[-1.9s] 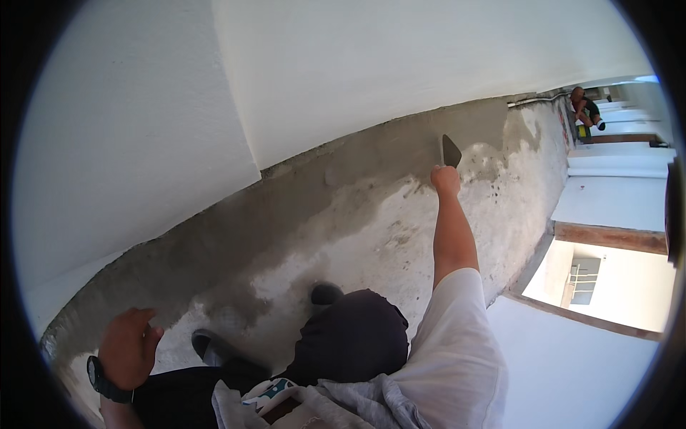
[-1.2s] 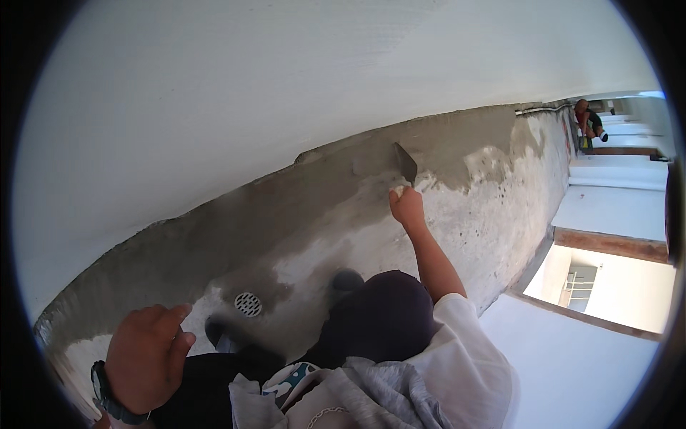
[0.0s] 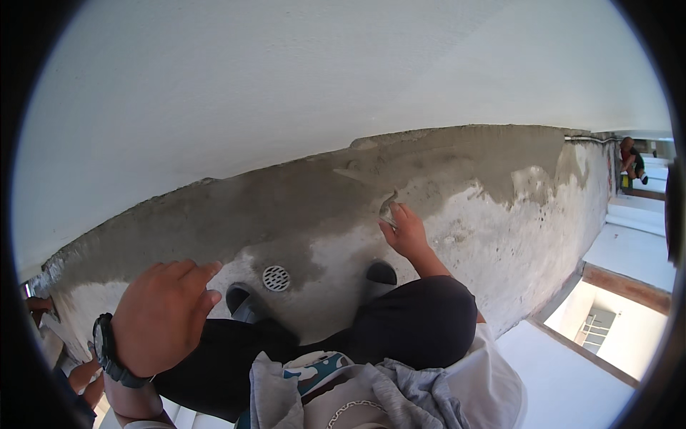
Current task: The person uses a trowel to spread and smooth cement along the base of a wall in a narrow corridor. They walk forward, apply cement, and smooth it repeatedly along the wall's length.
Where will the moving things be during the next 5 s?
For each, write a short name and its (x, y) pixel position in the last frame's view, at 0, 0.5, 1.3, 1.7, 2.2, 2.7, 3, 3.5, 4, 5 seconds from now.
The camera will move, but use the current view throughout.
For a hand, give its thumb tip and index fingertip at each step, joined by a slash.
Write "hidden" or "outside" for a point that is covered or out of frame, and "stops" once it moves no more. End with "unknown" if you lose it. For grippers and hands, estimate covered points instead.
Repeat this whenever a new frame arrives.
pointed metal trowel with pale handle: (377, 193) (371, 188) (394, 182) (391, 180) (411, 167) (436, 160) (462, 161) (497, 159) (513, 156) (465, 151)
left hand: (210, 298)/(210, 272) (228, 283)/(229, 259) (230, 280)/(230, 256) (231, 274)/(232, 252) (236, 264)/(236, 246) (242, 254)/(240, 243) (244, 249)/(239, 242) (250, 241)/(241, 247) (252, 245)/(240, 252) (240, 258)/(232, 263)
right hand: (378, 220)/(387, 206) (379, 213)/(393, 217) (402, 197)/(413, 203) (397, 195)/(407, 197) (419, 183)/(427, 191) (447, 179)/(455, 189) (471, 174)/(479, 184) (505, 171)/(509, 181) (519, 164)/(523, 172) (469, 166)/(474, 175)

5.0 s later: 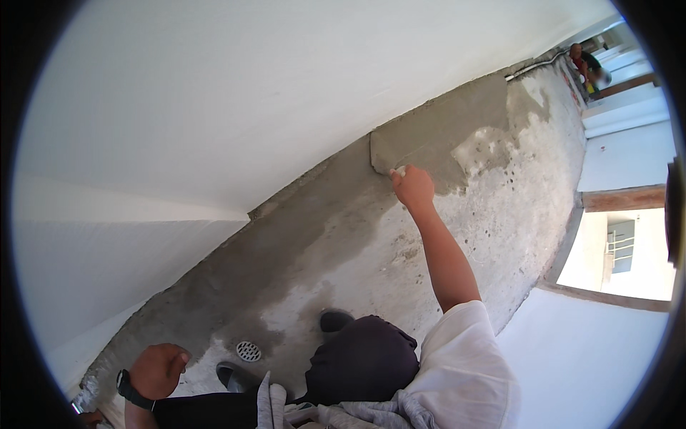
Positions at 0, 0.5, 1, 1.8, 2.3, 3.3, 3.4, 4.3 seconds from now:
pointed metal trowel with pale handle: (383, 158) (329, 195) (407, 166) (296, 244) (327, 214) (290, 252) (279, 258) (279, 265)
left hand: (184, 358)/(185, 362) (179, 364)/(179, 366) (181, 365)/(180, 367) (182, 380)/(182, 382) (180, 385)/(182, 386) (175, 388)/(176, 389) (173, 388)/(174, 388) (127, 410)/(129, 416)
right hand: (392, 173)/(405, 177) (340, 213)/(357, 212) (414, 180)/(426, 187) (316, 260)/(330, 253) (338, 233)/(355, 231) (302, 271)/(318, 266) (291, 280)/(307, 273) (294, 285)/(294, 265)

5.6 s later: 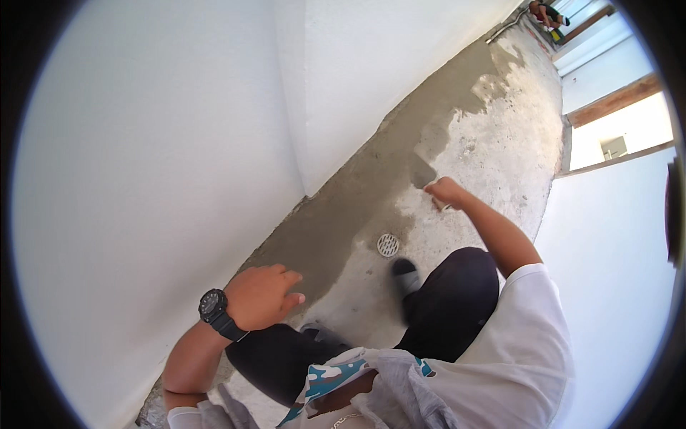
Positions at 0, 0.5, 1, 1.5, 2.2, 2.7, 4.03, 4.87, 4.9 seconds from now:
pointed metal trowel with pale handle: (424, 176) (361, 169) (384, 169) (417, 139) (422, 118) (386, 162) (394, 180) (363, 209) (365, 206)
left hand: (299, 298)/(297, 280) (277, 321)/(268, 305) (283, 323)/(275, 309) (275, 322)/(265, 314) (276, 322)/(270, 313) (278, 323)/(272, 313) (275, 338)/(271, 322) stops
right hand: (424, 187)/(430, 196) (355, 176)/(355, 190) (395, 179)/(404, 180) (424, 144)/(433, 143) (431, 126)/(442, 124) (397, 173)/(408, 173) (392, 206)/(401, 202) (371, 223)/(382, 223) (373, 218)/(384, 219)

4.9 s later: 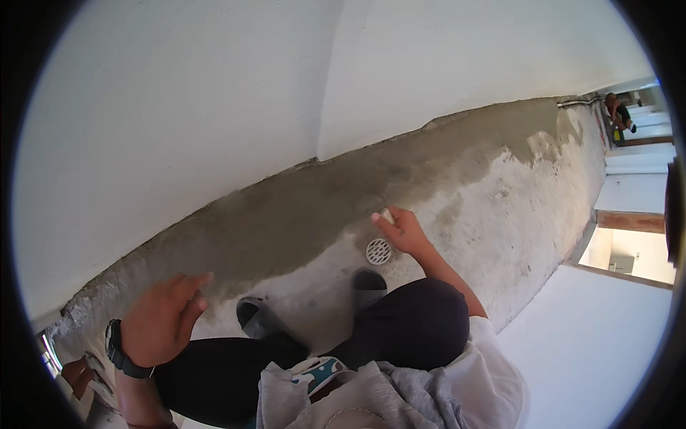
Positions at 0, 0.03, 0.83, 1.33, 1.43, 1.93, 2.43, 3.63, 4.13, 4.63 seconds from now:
pointed metal trowel with pale handle: (371, 201) (376, 198) (375, 192) (382, 185) (389, 179) (395, 177) (420, 167) (415, 177) (410, 187) (407, 190)
left hand: (202, 304)/(204, 280) (202, 304)/(204, 279) (228, 300)/(221, 269) (229, 293)/(227, 263) (225, 294)/(222, 264) (219, 301)/(216, 270) (215, 298)/(212, 272) (240, 259)/(240, 237) (247, 250)/(247, 231) (230, 231)/(229, 222)
right hand: (373, 219)/(384, 225) (378, 215)/(389, 222) (386, 210)/(398, 212) (392, 197)/(405, 200) (398, 194)/(411, 198) (408, 191)/(419, 196) (434, 178)/(447, 182) (427, 192)/(437, 205) (421, 202)/(431, 214) (420, 207)/(428, 218)

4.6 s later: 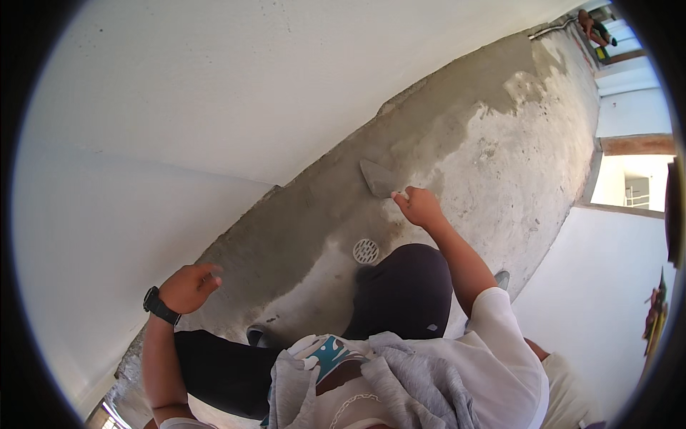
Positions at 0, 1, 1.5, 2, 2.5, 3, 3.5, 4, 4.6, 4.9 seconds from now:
pointed metal trowel with pale handle: (381, 182) (405, 145) (434, 125) (431, 116) (378, 156) (391, 147) (353, 188) (384, 168) (357, 181) (346, 195)
left hand: (218, 281)/(217, 271) (213, 308)/(212, 301) (213, 307)/(214, 303) (220, 309)/(220, 302) (211, 312)/(214, 305) (209, 327)/(210, 318) (208, 332)/(209, 321) stops
right hand: (397, 197)/(411, 203) (416, 158)/(430, 162) (446, 134)/(458, 138) (441, 128)/(453, 130) (391, 172)/(404, 173) (398, 162)/(413, 166) (366, 204)/(383, 203) (392, 183)/(408, 186) (363, 200)/(380, 202) (357, 216)/(375, 216)

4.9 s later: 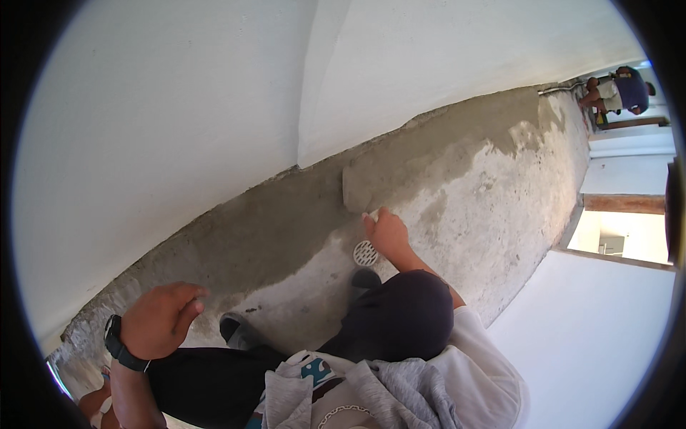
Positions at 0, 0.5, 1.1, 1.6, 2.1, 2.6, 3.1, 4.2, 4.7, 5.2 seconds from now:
pointed metal trowel with pale handle: (357, 195) (349, 188) (355, 193) (319, 210) (332, 204) (224, 256) (152, 293) (159, 302) (177, 289) (188, 298)
left hand: (199, 306)/(202, 298) (199, 310)/(203, 302) (208, 301)/(205, 284) (208, 303)/(205, 284) (92, 305)/(94, 331) (199, 315)/(200, 303) (176, 362)/(176, 354) (165, 405)/(154, 386) (165, 406)/(158, 391) (174, 407)/(161, 381)
right hand: (365, 218)/(380, 222) (357, 209)/(371, 211) (360, 214)/(373, 215) (338, 233)/(350, 226) (358, 212)/(365, 198) (258, 262)/(268, 245) (156, 316)/(169, 321) (164, 311)/(176, 305) (183, 298)/(199, 301) (193, 307)/(211, 303)

